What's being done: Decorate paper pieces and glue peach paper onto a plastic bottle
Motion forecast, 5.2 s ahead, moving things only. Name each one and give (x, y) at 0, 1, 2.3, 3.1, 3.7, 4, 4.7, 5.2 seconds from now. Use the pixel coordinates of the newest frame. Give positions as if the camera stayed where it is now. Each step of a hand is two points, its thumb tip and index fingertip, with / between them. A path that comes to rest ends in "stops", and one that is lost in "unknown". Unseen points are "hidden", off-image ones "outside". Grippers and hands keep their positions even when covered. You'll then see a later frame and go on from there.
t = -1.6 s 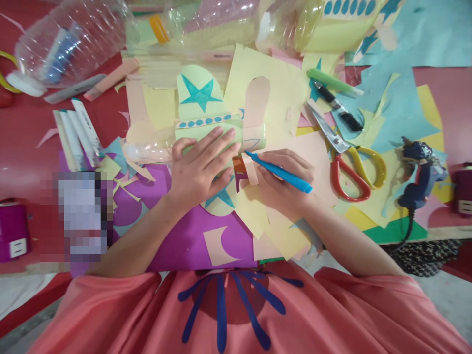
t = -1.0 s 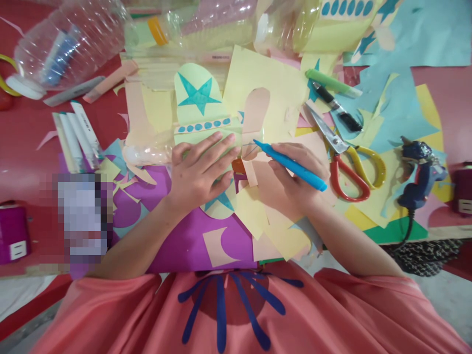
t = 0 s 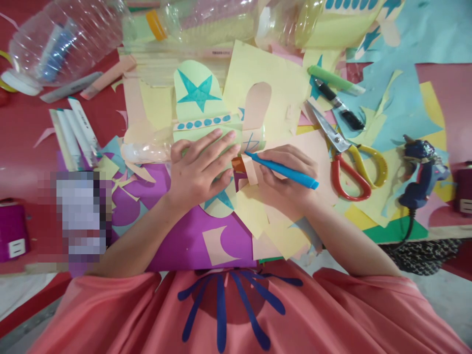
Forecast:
blue marker: (283, 171) (291, 164) (277, 170) (304, 177) (289, 165) (288, 165) (287, 171) (287, 171)
right hand: (259, 167)/(253, 161) (270, 163)/(263, 149) (261, 168)/(253, 155) (273, 168)/(271, 168) (271, 164)/(264, 153) (271, 163)/(263, 154) (270, 164)/(262, 160) (269, 166)/(262, 161)

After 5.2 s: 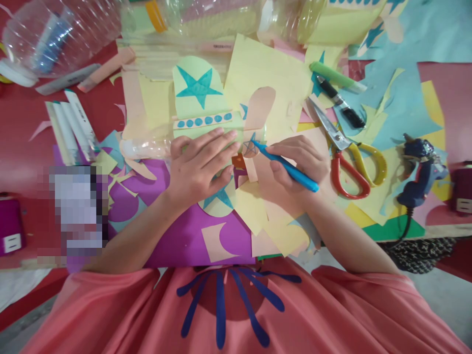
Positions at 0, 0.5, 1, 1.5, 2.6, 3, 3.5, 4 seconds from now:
blue marker: (287, 167) (287, 166) (278, 169) stops
right hand: (269, 162)/(263, 156) (270, 161)/(265, 158) (263, 167)/(258, 158) (259, 168)/(254, 159) (263, 167)/(257, 160) stops

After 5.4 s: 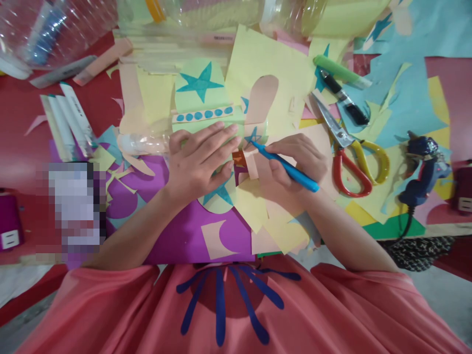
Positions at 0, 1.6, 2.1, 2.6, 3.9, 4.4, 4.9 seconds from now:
left hand: (230, 161)/(242, 141) (228, 161)/(242, 141) (227, 160)/(242, 141) (228, 160)/(247, 140) (227, 160)/(244, 139) (224, 159)/(237, 134) (223, 155)/(240, 132)

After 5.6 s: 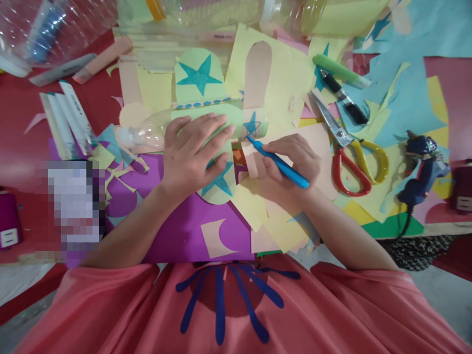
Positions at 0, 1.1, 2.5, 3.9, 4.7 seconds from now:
blue marker: (279, 163) (280, 162) hidden (286, 161) (288, 161)

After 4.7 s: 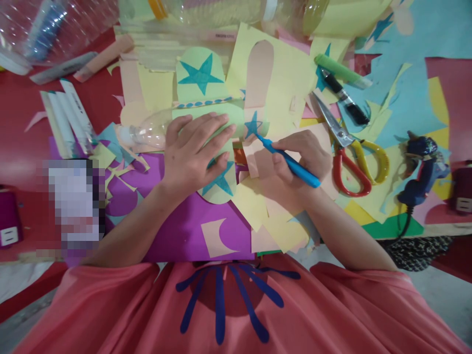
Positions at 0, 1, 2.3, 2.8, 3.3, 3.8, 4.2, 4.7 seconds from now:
blue marker: (289, 161) (290, 155) (288, 153) (290, 154) (299, 151) (304, 128) (302, 123) (308, 135)
plastic bottle airplane with green star wings and peach tail: (201, 124) (199, 124) (200, 124) (200, 124) (200, 124) (211, 128) (216, 128) (218, 123)
left hand: (225, 152)/(237, 130) (227, 153)/(234, 130) (227, 155)/(234, 129) (228, 152)/(234, 130) (227, 157)/(236, 132) (233, 170)/(250, 147) (224, 168)/(242, 148) (221, 159)/(233, 140)
right hand: (273, 154)/(271, 152) (272, 152)/(267, 148) (271, 153)/(269, 147) (273, 152)/(270, 147) (290, 153)/(283, 128) (275, 147)/(294, 100) (275, 152)/(292, 95) (277, 155)/(294, 111)

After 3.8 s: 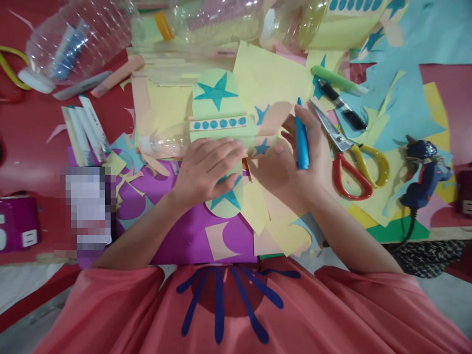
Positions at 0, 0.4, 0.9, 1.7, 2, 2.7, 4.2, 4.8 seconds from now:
blue marker: (302, 136) (300, 131) (305, 143) (290, 118) (336, 71) hidden (274, 155) (268, 154)
plastic bottle airplane with green star wings and peach tail: (215, 137) (220, 137) (221, 133) (220, 124) (248, 78) hidden (272, 80) (272, 80)
small blue marker cap: hidden hidden hidden hidden hidden hidden (223, 152) (209, 141)
left hand: (236, 175)/(252, 154) (227, 174)/(244, 156) (224, 166)/(236, 148) (227, 166)/(238, 152) (225, 166)/(236, 149) (211, 162)/(222, 160) (219, 154)/(220, 147) (208, 145)/(218, 135)
right hand: (275, 153)/(292, 111) (275, 158)/(290, 106) (277, 162)/(291, 122) (257, 150)/(276, 101) (283, 112)/(324, 50) unknown

